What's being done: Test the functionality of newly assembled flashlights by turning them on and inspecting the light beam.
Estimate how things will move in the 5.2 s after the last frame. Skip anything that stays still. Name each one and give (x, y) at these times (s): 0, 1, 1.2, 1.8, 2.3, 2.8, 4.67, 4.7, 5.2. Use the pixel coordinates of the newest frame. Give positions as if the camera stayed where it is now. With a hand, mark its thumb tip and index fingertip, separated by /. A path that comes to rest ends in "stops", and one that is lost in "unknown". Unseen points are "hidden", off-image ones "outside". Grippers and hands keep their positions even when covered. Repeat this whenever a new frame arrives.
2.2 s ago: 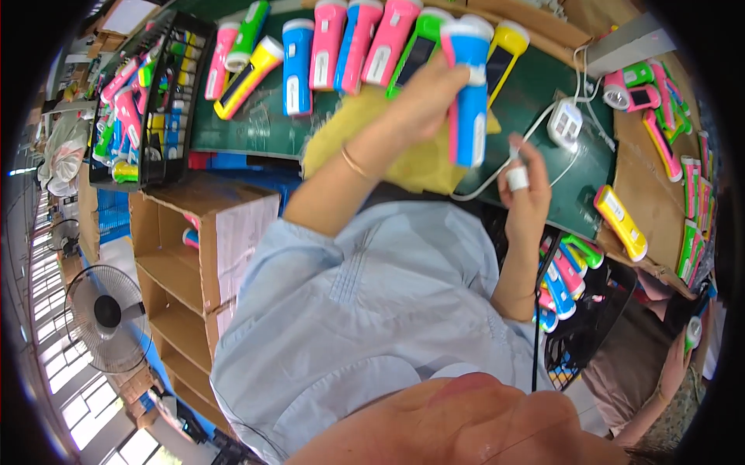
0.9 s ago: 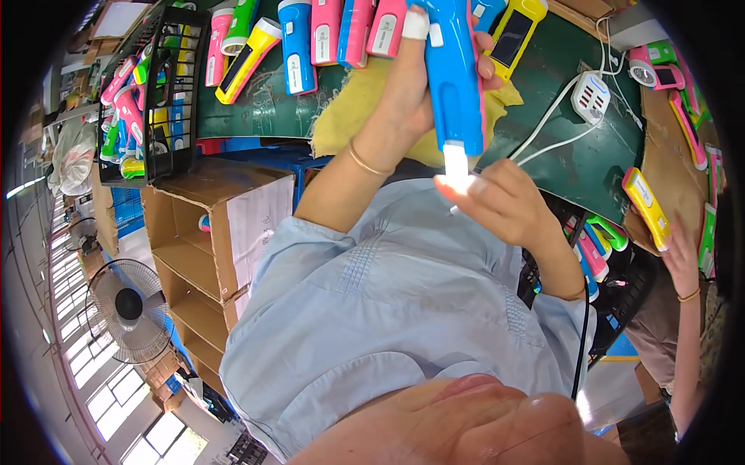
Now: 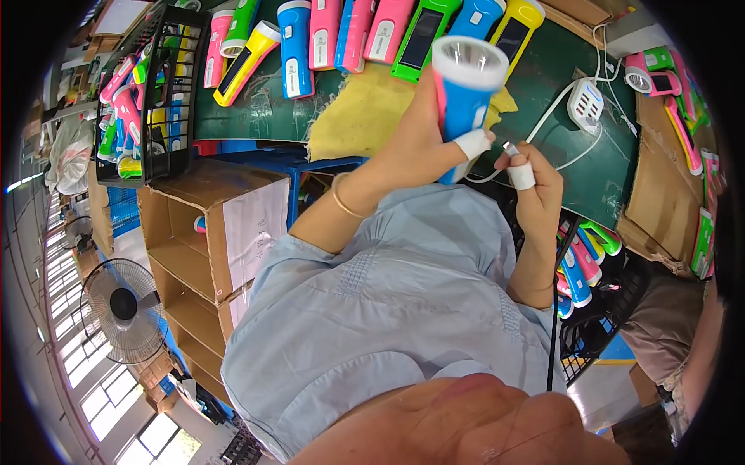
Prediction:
blue flashlight with pink back: (464, 107) (467, 111) (473, 92) outside (490, 62) (464, 91) (679, 179) stops
pink flashlight with yellow back: hidden hidden hidden hidden hidden hidden (464, 104) (467, 102) (480, 48)
white USB charging cable: (484, 178) (490, 177) (483, 178) (493, 177) (485, 178) (487, 175) (497, 173) (498, 172) (501, 167)
left hand: (489, 144)/(467, 72) (485, 127)/(471, 71) (488, 118)/(468, 54) unknown
right hand: (512, 157)/(504, 161) (497, 116)/(510, 126) (488, 105)/(500, 107) (540, 136)/(523, 104) (498, 120)/(485, 91) (478, 115)/(471, 99) (526, 152)/(524, 135) (526, 151)/(524, 135) (544, 136)/(542, 113)

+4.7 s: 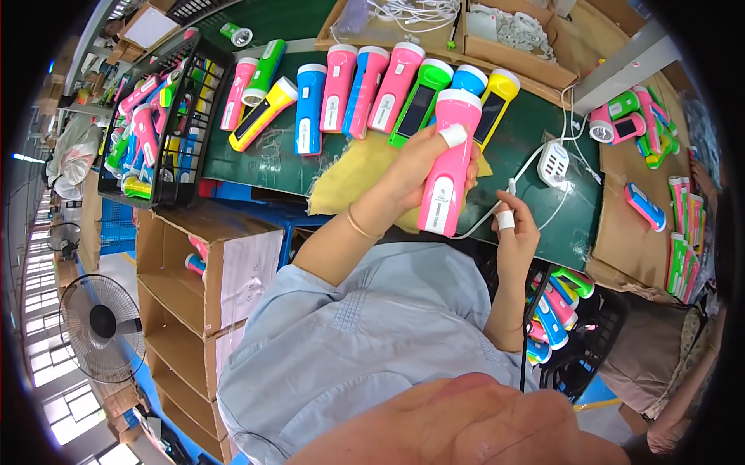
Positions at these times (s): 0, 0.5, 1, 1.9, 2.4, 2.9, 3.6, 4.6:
pink flashlight with yellow back: (449, 165) (463, 119) (452, 122) (424, 152) (450, 197) (460, 183) (470, 175) (496, 178)
white USB charging cable: (475, 227) (476, 222) (467, 226) (510, 206) (529, 210) (469, 229) (488, 242) (469, 233)
left hand: (460, 128)/(469, 138) (480, 104)/(473, 79) (470, 80)/(475, 85) (393, 117)/(443, 111) (453, 230)/(447, 162) (471, 207)/(455, 133) (484, 192)/(481, 136) (472, 107)/(513, 142)
right hand: (499, 207)/(497, 194) (514, 192)/(513, 172) (493, 166)/(492, 157) (437, 241)/(443, 217) (478, 206)/(475, 196) (487, 203)/(485, 209) (494, 187)/(500, 191) (491, 194)/(484, 176)

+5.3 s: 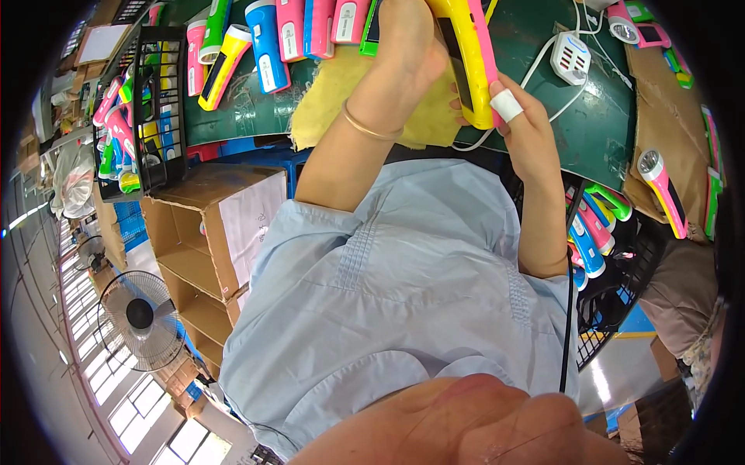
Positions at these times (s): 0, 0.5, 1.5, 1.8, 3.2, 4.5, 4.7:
pink flashlight with yellow back: (471, 56) (479, 57) (189, 211) (192, 218) hidden hidden hidden
yellow flashlight with pink back: (663, 193) (663, 193) (676, 157) (589, 79) (512, 129) (481, 51) (475, 57)
white USB charging cable: (473, 146) (474, 141) (480, 130) (480, 130) (583, 108) (473, 145) (475, 144)
left hand: outside outside (192, 218)/(176, 217) (191, 209)/(180, 210) (494, 143)/(496, 89) (497, 93)/(482, 27) (486, 75)/(477, 20)
right hand: (488, 86)/(466, 71) (489, 87)/(468, 69) (677, 150)/(692, 157) (636, 100)/(629, 63) (503, 131)/(528, 80) (498, 104)/(525, 75) (506, 102)/(532, 86)

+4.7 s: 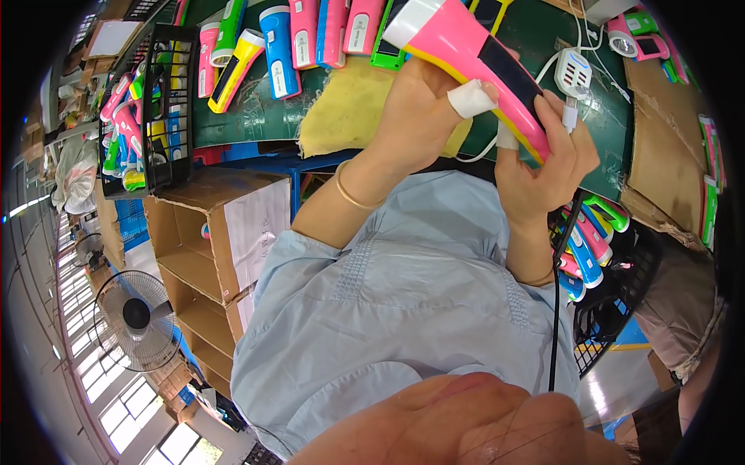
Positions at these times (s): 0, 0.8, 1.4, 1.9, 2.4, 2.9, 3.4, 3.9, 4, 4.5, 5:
yellow flashlight with pink back: (483, 72) (475, 55) hidden hidden hidden hidden hidden hidden hidden hidden hidden
green flashlight with yellow back: outside outside outside outside outside outside (438, 32) (448, 98) (444, 92) (458, 82) (470, 131)
white USB charging cable: (480, 156) (468, 158) (486, 155) (482, 157) (490, 164) (488, 158) (470, 155) (529, 135) (548, 135) (552, 133) (584, 129)
left hand: (492, 89)/(485, 36) (453, 46)/(487, 18) unknown
right hand: (509, 115)/(535, 100) (482, 139)/(482, 130) (521, 116)/(511, 98) (504, 116)/(496, 101) (505, 124)/(495, 108) (505, 118)/(494, 100) (527, 81)/(451, 73) (464, 137)/(466, 120) (493, 125)/(484, 117) (503, 126)/(500, 99) (474, 65)/(477, 69)

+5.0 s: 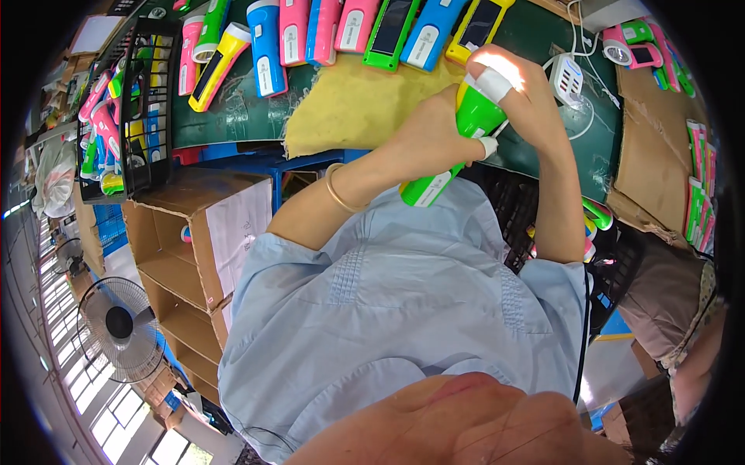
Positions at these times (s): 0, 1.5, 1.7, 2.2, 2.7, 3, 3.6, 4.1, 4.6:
green flashlight with yellow back: (463, 134) (457, 111) (459, 92) (411, 57) (417, 73) (420, 76) (407, 81) (437, 96) (439, 96)
white USB charging cable: (579, 136) (482, 148) (490, 139) (480, 153) (550, 122) (511, 145) (465, 162) (475, 157) (470, 158)
left hand: (487, 146)/(482, 119) (477, 98)/(473, 73) (477, 85)/(463, 36) outside outside/(449, 10) (373, 13)/(454, 6) (376, 48)/(448, 33) (458, 101)/(454, 50) (469, 118)/(442, 55)
right hand: (473, 68)/(474, 71) (500, 109)/(488, 100) (515, 105)/(510, 84) (506, 94)/(501, 80) (458, 158)/(454, 144) (439, 200)/(420, 188) (478, 133)/(474, 126) (496, 127)/(494, 143) (474, 106)/(475, 111)

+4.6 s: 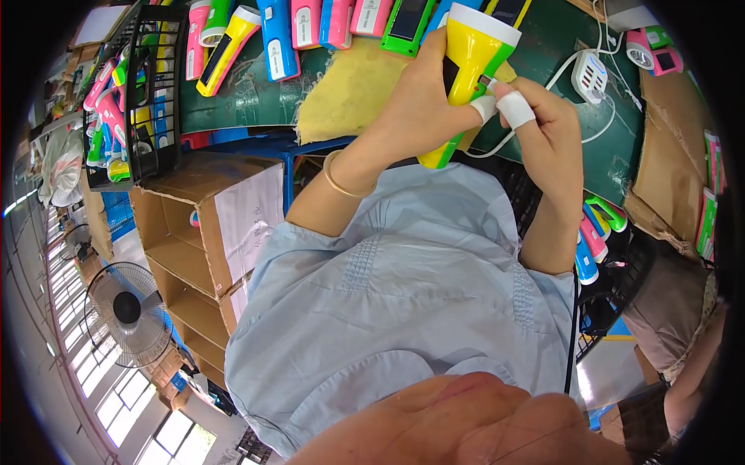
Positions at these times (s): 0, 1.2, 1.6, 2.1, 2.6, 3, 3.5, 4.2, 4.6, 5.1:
green flashlight with yellow back: (466, 86) (457, 71) (453, 71) (437, 58) (584, 68) (700, 156) stops
green flashlight with pink back: hidden hidden hidden hidden hidden outside (577, 133) (479, 66) (468, 24) (466, 51)
white USB charging cable: (491, 151) (485, 153) (487, 156) (488, 155) (515, 124) (515, 124) (503, 139) (484, 155) (502, 139) (497, 147)
left hand: (490, 110)/(464, 42) (390, 1)/(470, 19) (360, 8)/(450, 6) (381, 10)/(453, 10) outside outside (476, 137)/(482, 96) (494, 17)/(507, 26) outside outside
right hand: (498, 97)/(498, 103) (469, 85)/(454, 68) (468, 89)/(446, 77) (470, 80)/(469, 66) (613, 101)/(573, 78) (654, 154)/(662, 140) (515, 97)/(534, 83) (512, 124)/(503, 106) (554, 108)/(547, 86) (518, 77)/(520, 65)

